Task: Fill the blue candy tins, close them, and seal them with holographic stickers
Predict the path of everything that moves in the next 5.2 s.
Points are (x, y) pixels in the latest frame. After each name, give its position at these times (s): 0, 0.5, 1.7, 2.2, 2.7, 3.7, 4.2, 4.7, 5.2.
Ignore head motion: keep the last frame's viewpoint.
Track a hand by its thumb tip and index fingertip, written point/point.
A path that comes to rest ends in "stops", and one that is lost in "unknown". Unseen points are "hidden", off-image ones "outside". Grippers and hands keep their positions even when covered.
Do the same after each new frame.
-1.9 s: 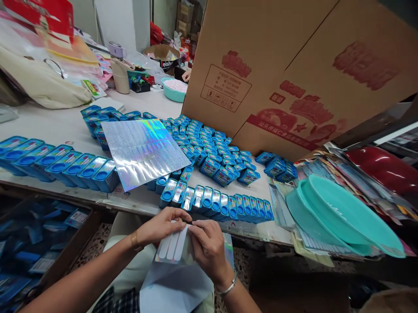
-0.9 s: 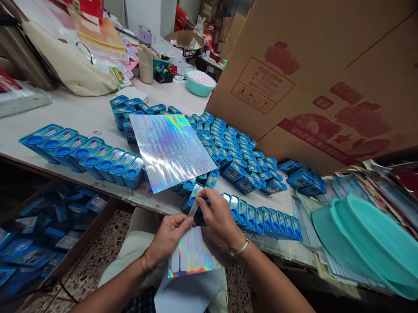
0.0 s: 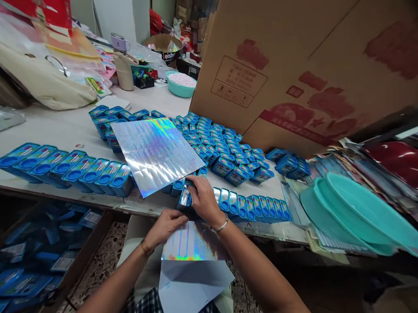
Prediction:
holographic sticker sheet, partly peeled: (193, 243) (215, 254) (233, 258) (233, 259) (233, 259) (237, 243) (234, 237) (239, 263) (244, 254)
holographic sticker strip: hidden hidden (228, 255) (228, 255) (233, 251) (229, 205) stops
left hand: (190, 217)/(186, 226) (207, 239)/(209, 244) (234, 239)/(233, 245) (232, 236)/(231, 241) (229, 235)/(229, 238) (233, 212)/(230, 227) (228, 211)/(227, 222) (241, 237)/(234, 241) (241, 246)/(237, 249)
right hand: (194, 187)/(187, 179) (221, 249)/(215, 243) (240, 249)/(235, 242) (239, 245)/(239, 234) (246, 243)/(243, 244) (232, 197)/(232, 199) (228, 198)/(229, 198) (249, 193)/(243, 189) (255, 253)/(249, 246)

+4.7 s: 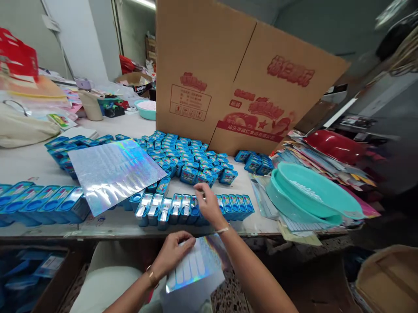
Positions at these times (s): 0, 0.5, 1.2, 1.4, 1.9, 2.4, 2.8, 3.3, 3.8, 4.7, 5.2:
holographic sticker sheet, partly peeled: (195, 263) (201, 252) (203, 254) (201, 252) (203, 259) (203, 243) (203, 241) (199, 255) (208, 257) (213, 251) (211, 241)
holographic sticker strip: hidden hidden (205, 252) (204, 250) (201, 224) (196, 210) stops
holographic sticker strip: hidden hidden hidden hidden hidden hidden hidden (205, 252) (215, 253) (208, 215) (205, 207)
left hand: (196, 235)/(194, 243) (197, 245)/(196, 250) (205, 233)/(205, 243) (204, 231)/(204, 242) (209, 239)/(209, 228) (199, 215)/(200, 229) (197, 214)/(200, 224) (207, 237)/(200, 254) (219, 235)/(206, 243) (212, 220)/(214, 233) (207, 215)/(208, 231)
right hand: (199, 191)/(195, 189) (210, 249)/(204, 243) (216, 243)/(208, 232) (214, 240)/(206, 235) (205, 207)/(205, 211) (196, 199)/(195, 201) (195, 198)/(193, 194) (214, 242)/(208, 232) (226, 247)/(218, 234) (209, 205)/(210, 209) (204, 202)/(202, 195)

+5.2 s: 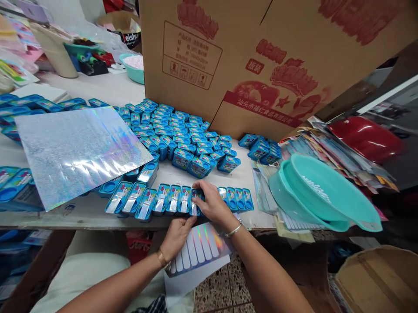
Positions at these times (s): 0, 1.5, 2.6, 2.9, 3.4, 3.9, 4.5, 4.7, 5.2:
holographic sticker sheet, partly peeled: (198, 247) (205, 268) (197, 266) (198, 266) (205, 288) (210, 263) (207, 248) (205, 261) (222, 259)
holographic sticker strip: hidden (217, 260) (210, 254) (211, 257) (218, 243) (209, 215) (206, 207) stops
left hand: (197, 215)/(196, 232) (223, 246)/(206, 252) (210, 240)/(212, 246) (215, 243)/(217, 250) (213, 292)/(216, 238) (214, 224)/(212, 240) (207, 216)/(208, 222) (216, 236)/(214, 231) (231, 249)/(232, 254)
right hand: (195, 199)/(193, 191) (232, 252)/(224, 244) (221, 245)/(214, 230) (227, 252)/(218, 244) (227, 225)/(226, 233) (213, 203)/(212, 205) (205, 194)/(203, 191) (221, 201)/(216, 192) (247, 254)/(237, 246)

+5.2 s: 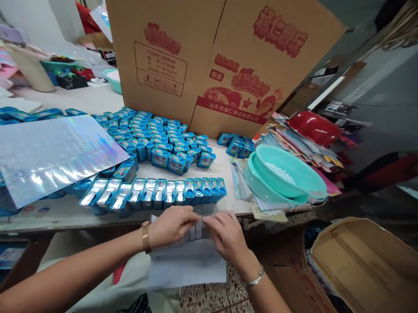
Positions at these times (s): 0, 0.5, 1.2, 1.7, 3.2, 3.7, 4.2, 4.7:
holographic sticker sheet, partly peeled: (189, 232) (190, 238) (188, 235) (192, 231) (195, 229) (193, 229) (190, 239) (195, 243)
holographic sticker strip: (199, 230) (203, 235) (202, 232) (201, 228) (190, 194) stops
left hand: (197, 222)/(199, 228) (204, 222)/(197, 228) (205, 218)/(196, 224) (203, 215)/(200, 225) (194, 199)/(196, 212) (193, 199)/(197, 199) (208, 215)/(207, 226) (215, 216)/(209, 224)
right hand: (211, 226)/(202, 220) (217, 230)/(208, 219) (216, 228)/(206, 218) (215, 227)/(205, 217) (191, 181)/(190, 184) (188, 182)/(186, 178) (213, 218)/(209, 215) (223, 224)/(216, 220)

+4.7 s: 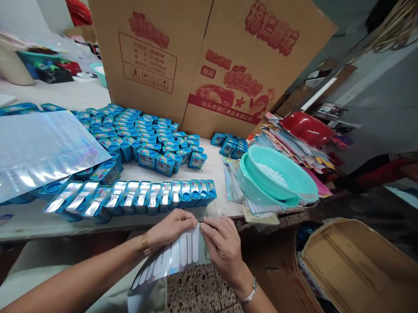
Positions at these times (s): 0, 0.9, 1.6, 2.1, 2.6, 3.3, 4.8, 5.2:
holographic sticker sheet, partly peeled: (175, 255) (179, 253) (194, 245) (188, 234) (188, 238) (186, 241) (192, 248) (193, 253)
holographic sticker strip: (195, 243) (197, 239) (195, 204) (187, 198) (186, 195) stops
holographic sticker strip: hidden hidden hidden hidden hidden hidden (204, 240) (210, 212)
left hand: (198, 223)/(192, 232) (199, 218)/(194, 230) (200, 212)/(195, 230) (190, 206)/(184, 219) (198, 214)/(201, 212) (194, 212)/(195, 205) (204, 217)/(200, 230) (205, 240)/(206, 223)
right hand: (208, 232)/(200, 228) (208, 225)/(204, 226) (197, 191)/(197, 195) (186, 187)/(186, 187) (185, 188)/(185, 184) (188, 188)/(185, 179) (215, 228)/(208, 225) (214, 199)/(214, 204)

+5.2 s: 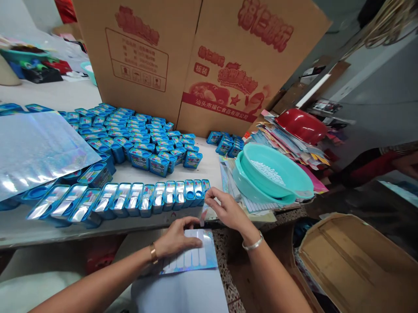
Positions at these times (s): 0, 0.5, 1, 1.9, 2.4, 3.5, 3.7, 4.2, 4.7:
holographic sticker sheet, partly peeled: (187, 256) (193, 231) (192, 225) (186, 245) (189, 252) (189, 252) (191, 244) (195, 250) (202, 234)
holographic sticker strip: (204, 214) (194, 198) (191, 194) stops
holographic sticker strip: hidden hidden hidden (201, 240) (205, 246) (205, 241) (207, 220) (204, 202) (202, 194)
left hand: (200, 242)/(202, 224) (197, 203)/(191, 220) (193, 199)/(196, 204) (197, 218)/(201, 227) (203, 224)/(197, 237) (205, 221)/(201, 235) (198, 227)/(202, 222) (207, 209)/(209, 213) (206, 198)/(208, 211)
right hand: (208, 200)/(208, 205) (194, 187)/(195, 190) (188, 186)/(189, 186) (206, 223)/(202, 221) (212, 230)/(207, 222) (213, 227)/(207, 227) (225, 220)/(222, 223) (205, 191)/(206, 194) (203, 185)/(203, 187)

